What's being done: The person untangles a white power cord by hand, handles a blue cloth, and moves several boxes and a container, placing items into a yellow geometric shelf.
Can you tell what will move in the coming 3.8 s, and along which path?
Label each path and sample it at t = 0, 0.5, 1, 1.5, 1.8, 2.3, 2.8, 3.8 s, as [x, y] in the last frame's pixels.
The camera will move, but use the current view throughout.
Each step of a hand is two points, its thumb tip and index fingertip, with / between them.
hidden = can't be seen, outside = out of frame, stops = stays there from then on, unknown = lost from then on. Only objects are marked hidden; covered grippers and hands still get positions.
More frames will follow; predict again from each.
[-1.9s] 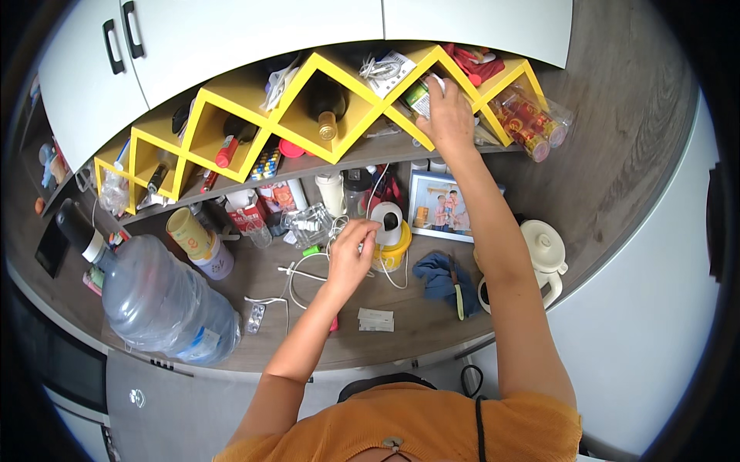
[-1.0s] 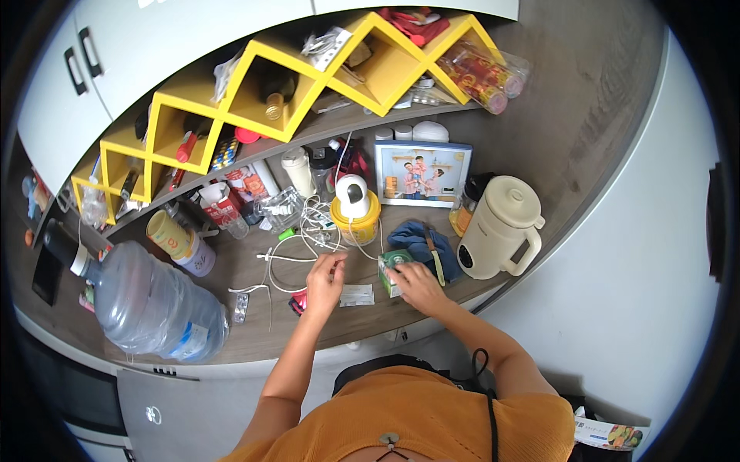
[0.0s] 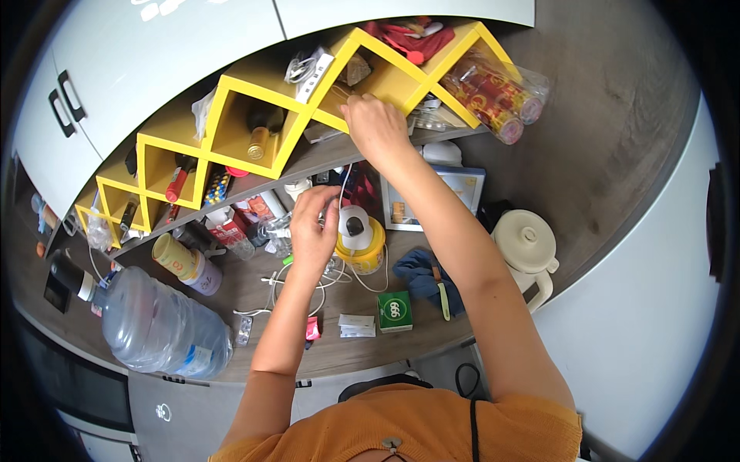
teal and white plastic packet: [356, 69] [356, 69] [356, 69] [352, 85] [354, 84] [377, 108] [363, 257] [288, 315]
left hand: [334, 202]/[335, 190] [329, 216]/[331, 206] [330, 220]/[331, 211] [319, 218]/[321, 207] [325, 221]/[327, 210] [335, 242]/[336, 230] [334, 284]/[328, 253] [310, 300]/[298, 278]
right hand: [352, 110]/[355, 112] [389, 137]/[396, 138] [394, 137]/[396, 134] [374, 94]/[375, 79] [377, 89]/[378, 81] [424, 140]/[431, 126] [431, 246]/[424, 236] [364, 292]/[356, 280]

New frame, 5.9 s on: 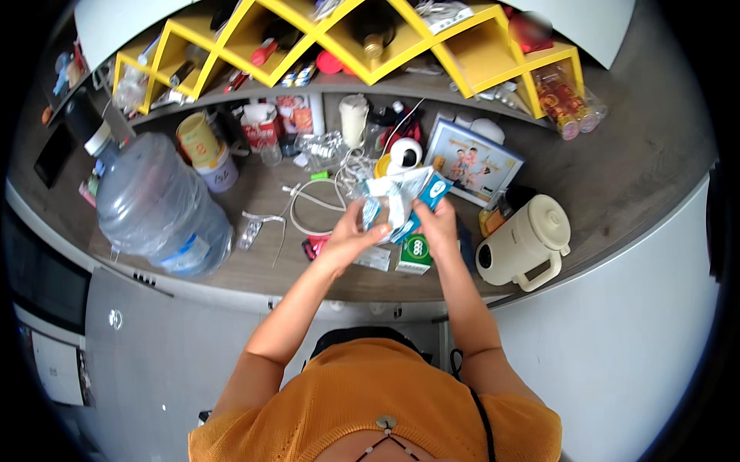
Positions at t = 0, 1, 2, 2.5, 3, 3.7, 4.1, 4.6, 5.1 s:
teal and white plastic packet: [402, 202] [415, 144] [409, 157] [433, 166] [381, 146] [331, 134] [293, 150] [284, 209] [317, 210]
clear plastic tube: hidden [497, 55] [543, 79] [475, 216] [510, 169] [404, 149] [317, 140] [261, 241] [305, 256]
small white sachet: hidden hidden hidden hidden hidden hidden [468, 50] [381, 230] [372, 249]
left hand: [386, 222]/[376, 200] [364, 174]/[378, 165] [364, 171]/[390, 165] [387, 169]/[425, 166] [328, 165]/[346, 149] [294, 170]/[300, 155] [267, 178]/[275, 169] [277, 205]/[284, 200] [311, 208]/[310, 202]
right hand: [414, 199]/[414, 198] [463, 106]/[473, 102] [485, 155]/[500, 147] [443, 268]/[456, 266] [522, 155]/[510, 152] [455, 56]/[457, 55] [472, 63]/[473, 62] [377, 241]/[378, 239] [376, 246]/[379, 230]

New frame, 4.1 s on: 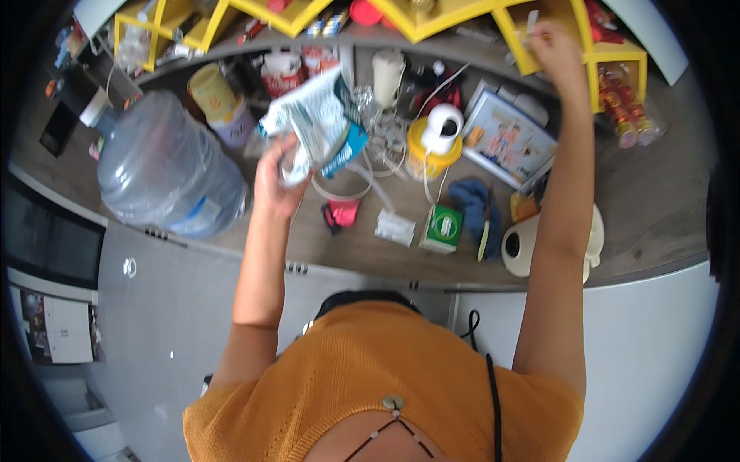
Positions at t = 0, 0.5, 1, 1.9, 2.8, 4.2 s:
teal and white plastic packet: [317, 122] [311, 180] [344, 175] [377, 181] stops
clear plastic tube: [376, 187] [306, 255] [330, 239] [361, 238] stops
small white sachet: [532, 21] [410, 204] [398, 220] stops
blue cloth: [475, 211] [475, 211] [475, 211] [475, 211] [488, 197] [527, 57]
knife with pale green handle: [486, 226] [486, 226] [486, 226] [485, 217] [533, 191] [563, 67]
left hand: [285, 139]/[295, 128] [296, 168]/[304, 162] [335, 169]/[333, 161] [343, 175]/[342, 168] [480, 207]/[479, 171] [499, 30]/[508, 13]
right hand: [536, 37]/[535, 35] [405, 217]/[406, 215] [402, 218]/[406, 200] [472, 238]/[490, 222] [518, 203]/[513, 185] [564, 76]/[570, 71]

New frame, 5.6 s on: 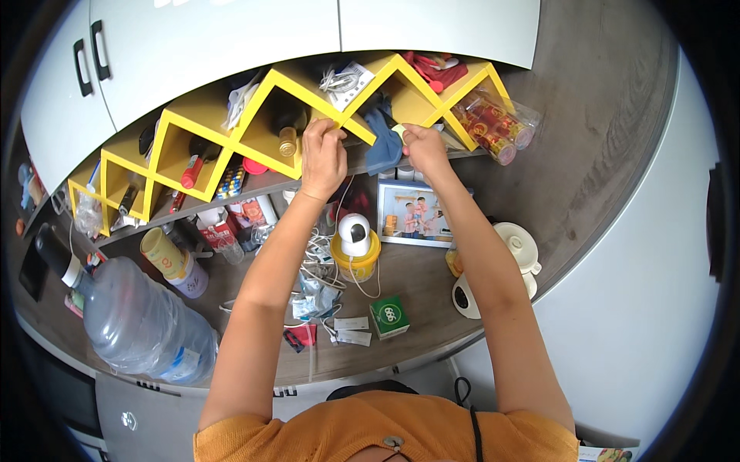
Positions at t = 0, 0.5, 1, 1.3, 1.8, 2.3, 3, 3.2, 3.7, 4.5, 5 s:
blue cloth: [382, 139] [387, 137] [382, 134] [379, 145] [385, 136] [389, 123] [396, 104] [398, 105] [395, 131] [400, 106] [406, 115]
knife with pale green handle: [399, 132] [417, 119] [387, 117] [381, 127] [381, 114] hidden hidden hidden [414, 138] [425, 123] [432, 114]
right hand: [402, 130]/[397, 127] [423, 124]/[423, 107] [392, 120]/[389, 114] [387, 134]/[382, 123] [386, 122]/[381, 113] [368, 100]/[371, 92] [434, 123]/[433, 113] [435, 124]/[437, 121] [419, 145]/[414, 131] [411, 117]/[412, 112] [435, 120]/[440, 121]

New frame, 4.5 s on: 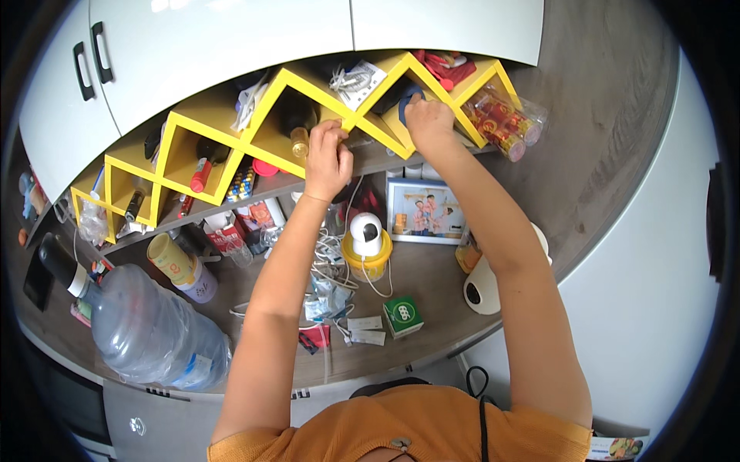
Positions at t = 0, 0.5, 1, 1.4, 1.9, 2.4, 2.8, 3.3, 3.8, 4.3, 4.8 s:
blue cloth: [408, 104] [416, 113] [389, 119] [394, 112] [399, 104] [397, 116] [394, 116] [402, 141] [402, 196] [371, 259] [371, 302]
knife with pale green handle: [434, 121] [441, 111] [388, 127] [385, 103] [417, 107] [446, 124] [434, 128] [421, 132] [436, 205] [449, 274] [441, 295]
left hand: [341, 145]/[343, 134] [345, 146]/[345, 133] [342, 145]/[343, 132] [340, 145]/[341, 132] [341, 144]/[343, 134] [343, 151]/[344, 133] [348, 214]/[351, 196] [368, 248]/[368, 231] [403, 197]/[395, 187] [362, 255]/[358, 246] [367, 313]/[365, 291]
right hand: [418, 115]/[420, 110] [445, 117]/[449, 118] [401, 140]/[405, 133] [395, 109]/[393, 111] [421, 118]/[424, 118] [459, 142]/[463, 129] [410, 97]/[410, 96] [430, 138]/[421, 123] [451, 216]/[445, 193] [456, 287]/[456, 268] [444, 313]/[453, 275]

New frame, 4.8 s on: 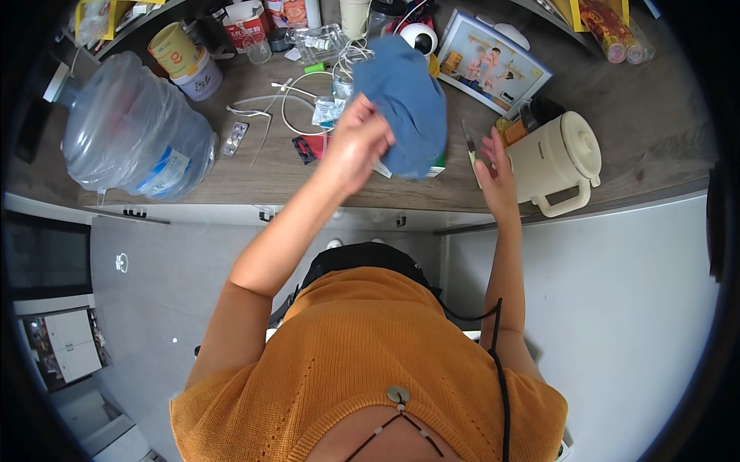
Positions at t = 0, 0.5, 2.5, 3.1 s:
green and white medicine box: [436, 169] [436, 169] [417, 173] [414, 143]
blue cloth: [405, 104] [472, 201] [438, 185] [425, 198]
left hand: [394, 116]/[401, 91] [422, 200]/[428, 181] [411, 194]/[408, 148] [411, 155]/[395, 122]
right hand: [471, 168]/[495, 133] [471, 210]/[481, 192] [438, 164]/[452, 144] [443, 164]/[444, 155]

